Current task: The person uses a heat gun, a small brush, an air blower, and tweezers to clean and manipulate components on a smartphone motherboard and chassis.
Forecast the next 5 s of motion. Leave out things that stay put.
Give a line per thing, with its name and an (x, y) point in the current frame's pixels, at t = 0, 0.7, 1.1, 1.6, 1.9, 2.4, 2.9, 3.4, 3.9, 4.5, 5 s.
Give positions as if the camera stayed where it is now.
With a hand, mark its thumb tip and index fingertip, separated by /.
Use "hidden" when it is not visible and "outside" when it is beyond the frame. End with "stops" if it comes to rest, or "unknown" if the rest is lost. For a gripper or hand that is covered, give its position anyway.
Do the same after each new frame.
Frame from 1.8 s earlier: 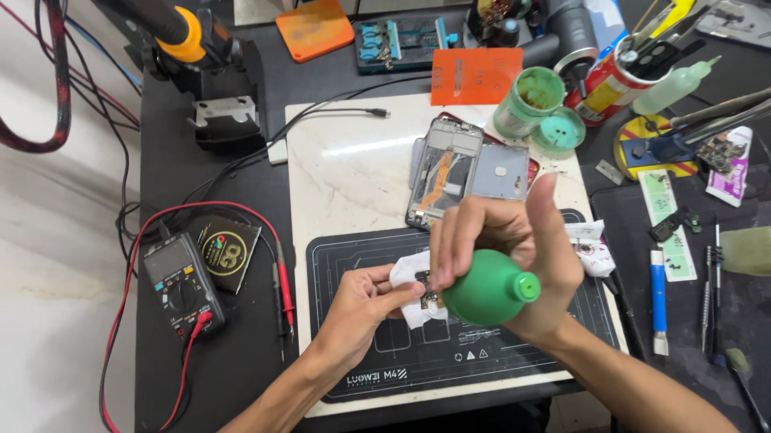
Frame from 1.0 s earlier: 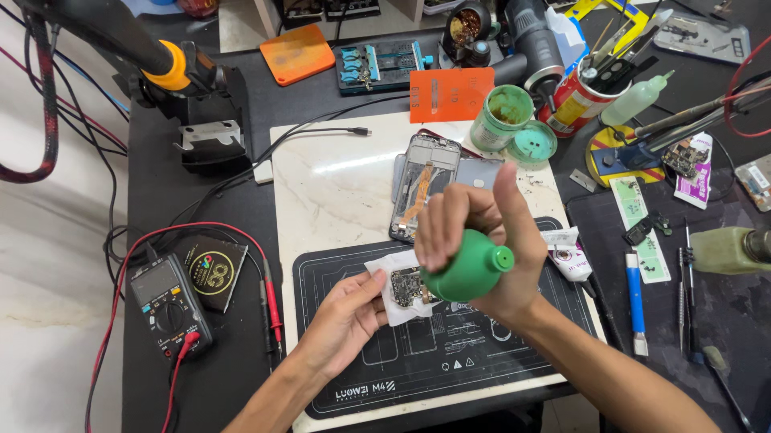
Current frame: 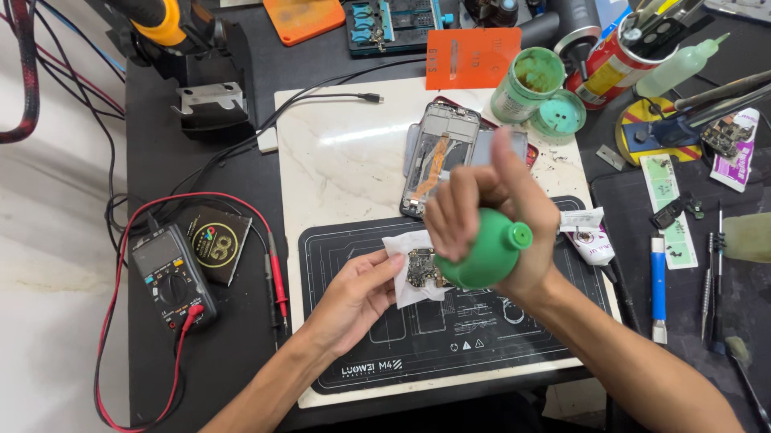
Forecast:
green rubber air blower: (482, 250) (609, 140) (579, 170) (573, 180) stops
smartphone motherboard: (425, 268) (449, 285) (450, 282) (447, 244) (465, 255) (471, 290) (489, 323) (494, 334) (499, 344) (498, 344) (457, 282)
white tissue: (412, 266) (425, 273) (428, 266) (418, 235) (409, 236) (387, 227) stops
left hand: (397, 259)/(423, 254) (427, 278)/(432, 273) (429, 265)/(433, 265) (410, 238)/(418, 238) (398, 225)/(405, 211) (453, 342)/(444, 257) (459, 344)/(454, 274) (453, 352)/(458, 284) (448, 353)/(463, 292) (437, 358)/(458, 304) (447, 312)/(444, 251)
right hand: (520, 138)/(484, 230) (580, 127)/(590, 114) (558, 173)/(588, 143) (449, 264)/(453, 226) (482, 261)/(475, 249) (494, 298)/(480, 286) (522, 330)/(518, 312) (528, 344)/(523, 326) (560, 333)/(539, 344) (561, 329)/(541, 352) (488, 313)/(493, 299)

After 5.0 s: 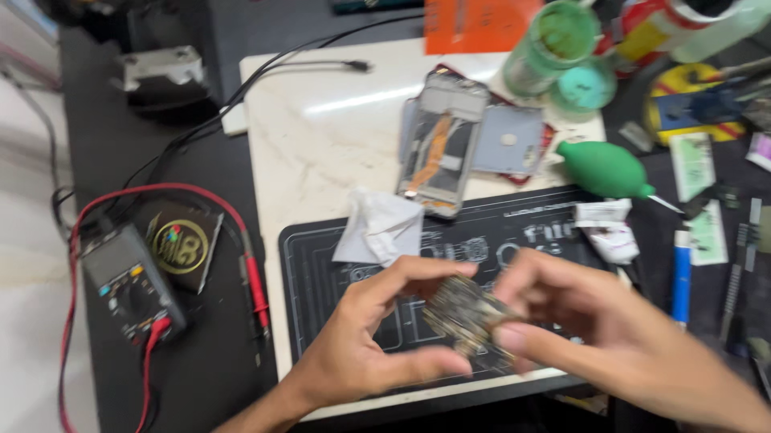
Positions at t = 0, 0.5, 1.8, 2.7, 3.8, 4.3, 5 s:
smartphone motherboard: (470, 318) (461, 301) (500, 303) (495, 318) (498, 361) (493, 370) (493, 378)
metal tweezers: (759, 296) (759, 296) (759, 296) (755, 292) (615, 346) (613, 381) (598, 397)
left hand: (459, 371)/(456, 286) (467, 296)/(463, 299) (507, 318)/(510, 306) (505, 335)/(498, 277) (499, 388)/(486, 322) (489, 383)/(502, 324) (495, 396)/(502, 335)
right hand: (505, 353)/(509, 328) (660, 132)/(654, 131) (765, 288)/outside (738, 298)/(757, 281) (639, 342)/(617, 318) (662, 376)/(586, 364) (661, 401)/(576, 373)

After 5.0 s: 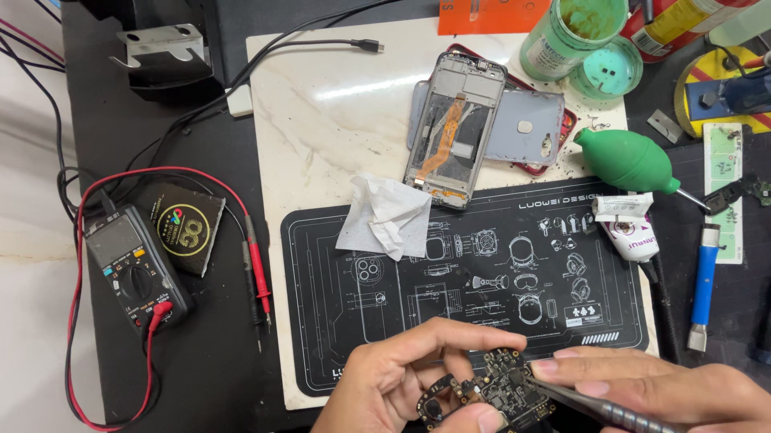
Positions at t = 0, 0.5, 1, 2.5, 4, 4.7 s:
metal tweezers: (608, 411) (604, 415) (599, 414) (634, 397) (626, 395) (598, 422)
right hand: (680, 421)/(584, 382) (663, 425)/(586, 383) (660, 427)/(585, 384) (641, 405)/(697, 380) (629, 408)/(697, 382) outside/(581, 389)

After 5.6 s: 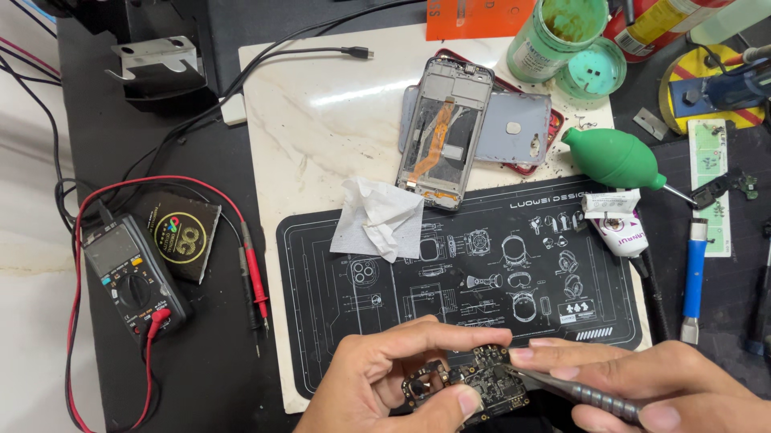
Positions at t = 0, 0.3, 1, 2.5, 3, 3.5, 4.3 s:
smartphone motherboard: (475, 381) (474, 383) (458, 309) (556, 186) (628, 159) (620, 160) (668, 158)
metal tweezers: (593, 397) (595, 397) (560, 262) (566, 295) stops
phone chassis with orange flex cable: (443, 133) (443, 133) (443, 133) (451, 126) (436, 131) (376, 148) (412, 248)
left hand: (468, 399)/(496, 339) (469, 399)/(496, 340) (458, 331)/(471, 271) (486, 169)/(422, 77) (455, 140)/(410, 104) (371, 149)/(370, 125) (407, 243)/(416, 224)
right hand: (637, 409)/(563, 393) (641, 408)/(565, 387) (551, 294)/(566, 274) (589, 211)/(591, 188) (667, 187)/(669, 161) (663, 178)/(671, 147) (710, 186)/(713, 167)

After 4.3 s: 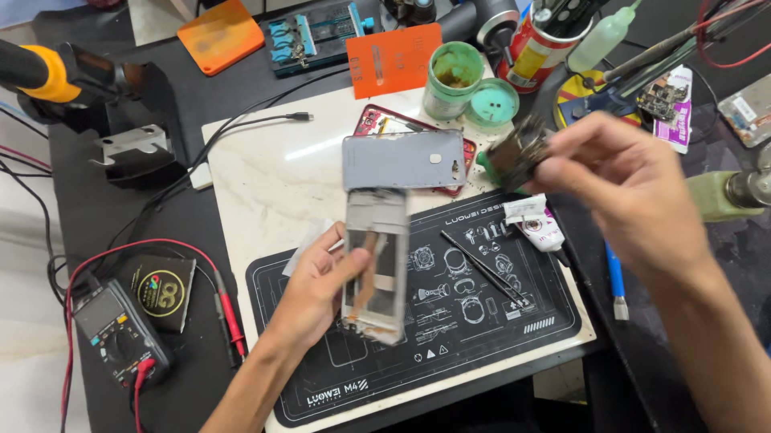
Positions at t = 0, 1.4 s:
smartphone motherboard: (519, 154) (415, 237)
phone chassis with orange flex cable: (375, 265) (399, 285)
left hand: (362, 254)/(371, 240) (401, 281)/(396, 248)
right hand: (549, 167)/(547, 154) (448, 237)/(447, 227)

